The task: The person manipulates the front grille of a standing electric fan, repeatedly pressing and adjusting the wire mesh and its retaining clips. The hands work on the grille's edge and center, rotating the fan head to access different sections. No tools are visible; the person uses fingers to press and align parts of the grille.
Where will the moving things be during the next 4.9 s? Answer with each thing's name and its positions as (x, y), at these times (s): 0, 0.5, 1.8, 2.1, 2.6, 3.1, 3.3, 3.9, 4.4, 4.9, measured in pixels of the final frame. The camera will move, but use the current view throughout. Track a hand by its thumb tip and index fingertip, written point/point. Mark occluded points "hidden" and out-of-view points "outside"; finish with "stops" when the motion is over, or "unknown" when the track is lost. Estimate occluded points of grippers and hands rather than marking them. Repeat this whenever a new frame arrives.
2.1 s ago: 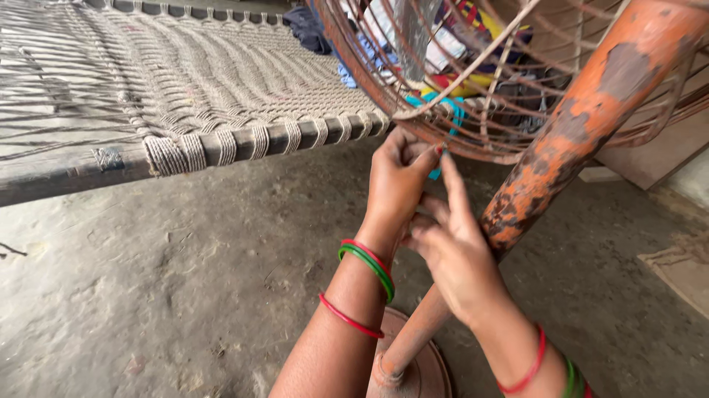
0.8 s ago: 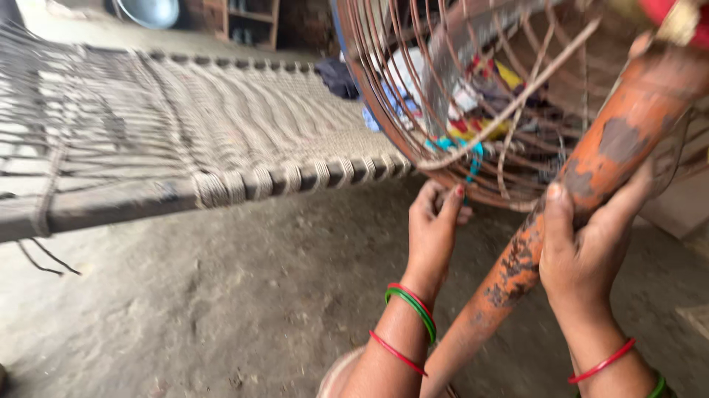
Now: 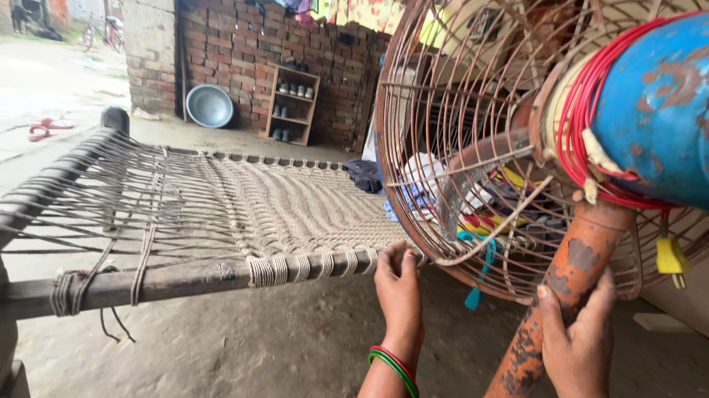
standing fan with rusty wire grille and blue motor: (548, 144) (545, 145) (589, 139) (594, 153) (578, 140) (607, 33) outside outside outside outside
left hand: (410, 251)/(408, 242) (382, 155)/(372, 148) (458, 36)/(437, 13) (460, 74)/(447, 16) (448, 66)/(438, 14) outside outside outside outside outside
right hand: (544, 292)/(599, 259) (542, 298)/(594, 266) outside outside outside outside outside outside outside outside

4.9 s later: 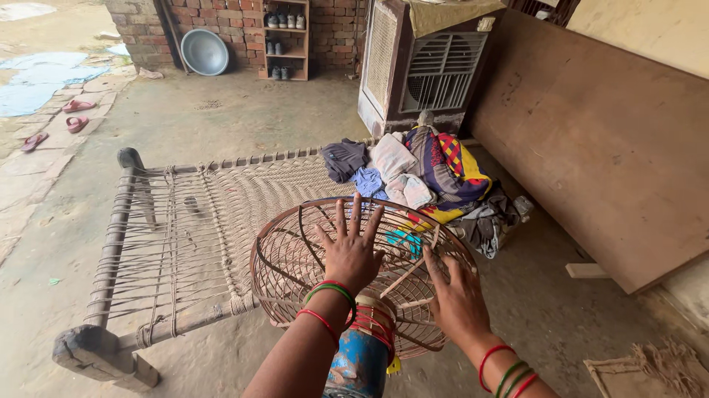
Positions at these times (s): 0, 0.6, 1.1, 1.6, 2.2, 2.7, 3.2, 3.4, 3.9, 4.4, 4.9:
standing fan with rusty wire grille and blue motor: (366, 290) (385, 286) (391, 289) (389, 287) (391, 283) (389, 285) (385, 283) (384, 284) (395, 277) (400, 275) (402, 269)
left hand: (383, 255)/(380, 204) (392, 238)/(380, 204) (391, 229)/(376, 203) (391, 229)/(376, 204) (396, 217)/(381, 200) (408, 222)/(400, 212) (408, 223)/(399, 211) (408, 223)/(401, 209) (405, 221)/(395, 204) (395, 217)/(382, 211) (395, 214)/(383, 213)
right hand: (438, 295)/(427, 245) (437, 217)/(429, 208) (415, 213)/(405, 208) (413, 214)/(403, 208) (414, 210)/(407, 204) (401, 206)/(404, 208) (416, 201)/(411, 202) (404, 205)/(402, 206) (395, 202)/(394, 205) (396, 208)/(386, 210) (411, 212)/(410, 204)

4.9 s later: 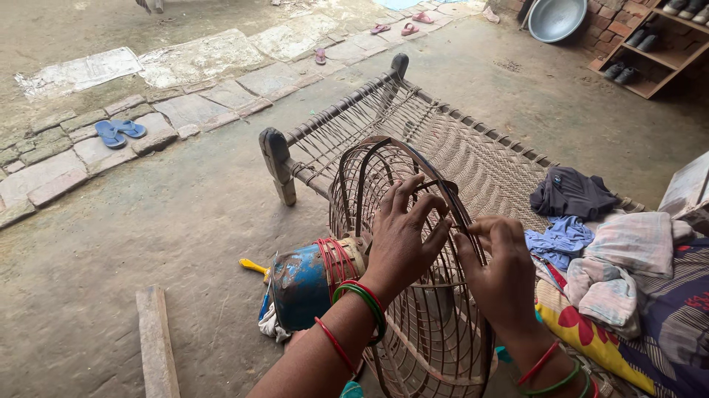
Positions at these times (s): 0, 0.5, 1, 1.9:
left hand: (449, 224)/(440, 211) (454, 222)/(460, 213) stops
right hand: (461, 236)/(472, 229) (457, 239)/(474, 246) stops

